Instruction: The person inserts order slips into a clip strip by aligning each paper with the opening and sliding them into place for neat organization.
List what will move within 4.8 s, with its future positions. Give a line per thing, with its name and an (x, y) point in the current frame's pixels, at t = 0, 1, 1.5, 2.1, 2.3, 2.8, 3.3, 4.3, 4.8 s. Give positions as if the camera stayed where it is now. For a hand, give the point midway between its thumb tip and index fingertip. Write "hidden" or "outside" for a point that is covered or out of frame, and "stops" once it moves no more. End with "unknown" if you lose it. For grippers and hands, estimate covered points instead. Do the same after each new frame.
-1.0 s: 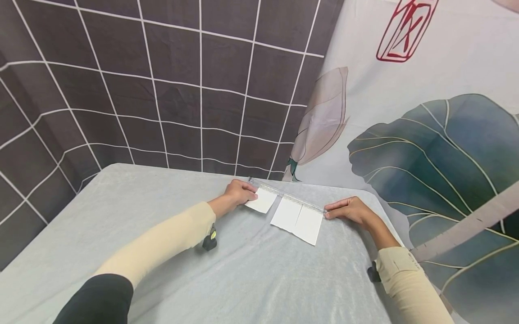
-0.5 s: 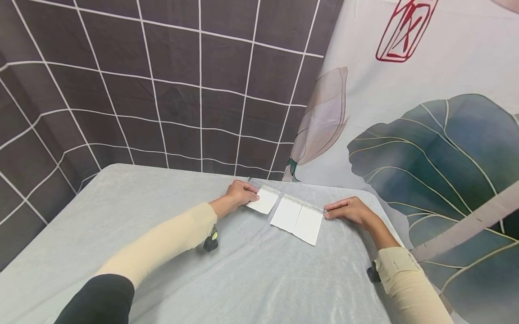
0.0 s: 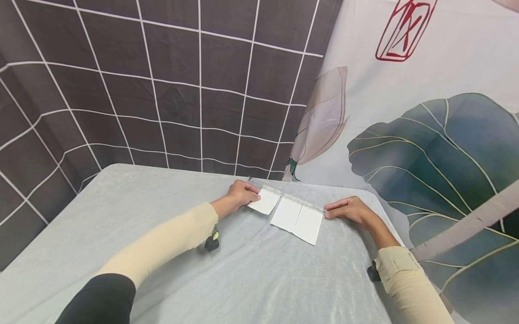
left hand: (262, 197) (260, 195) (255, 192) (251, 187) (251, 186) (252, 183) stops

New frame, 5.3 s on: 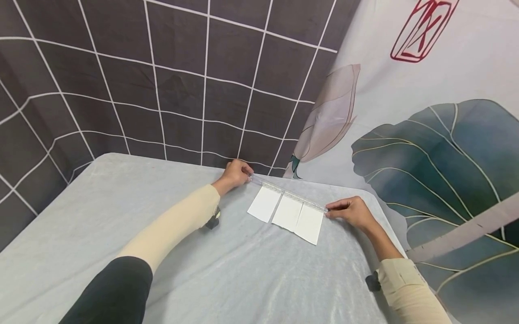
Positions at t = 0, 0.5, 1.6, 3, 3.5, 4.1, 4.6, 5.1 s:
clear clip strip with order slips: (288, 193) (287, 194) (282, 192) (273, 190) (270, 188) (265, 188) (260, 187) (255, 186)
white paper order slip: (265, 203) (265, 204) (260, 205) (253, 205) (248, 204) (245, 204) (240, 203) (235, 203)
left hand: (253, 176) (252, 178) (246, 179) (236, 181) (231, 181) (226, 181) (220, 181) (216, 181)
right hand: (331, 213) (330, 212) (326, 207) (317, 201) (313, 199) (309, 197) (304, 195) (299, 194)

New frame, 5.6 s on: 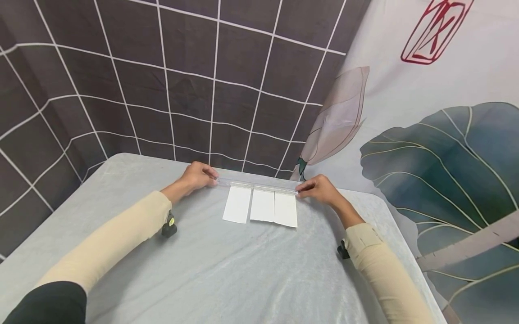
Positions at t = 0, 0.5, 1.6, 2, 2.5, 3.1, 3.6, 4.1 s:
left hand: (219, 181) (217, 180) (217, 181) (216, 180) (217, 179) (213, 180) (212, 183) (206, 186)
right hand: (301, 194) (299, 194) (298, 195) (299, 195) (299, 196) (306, 197) (311, 199) (317, 195)

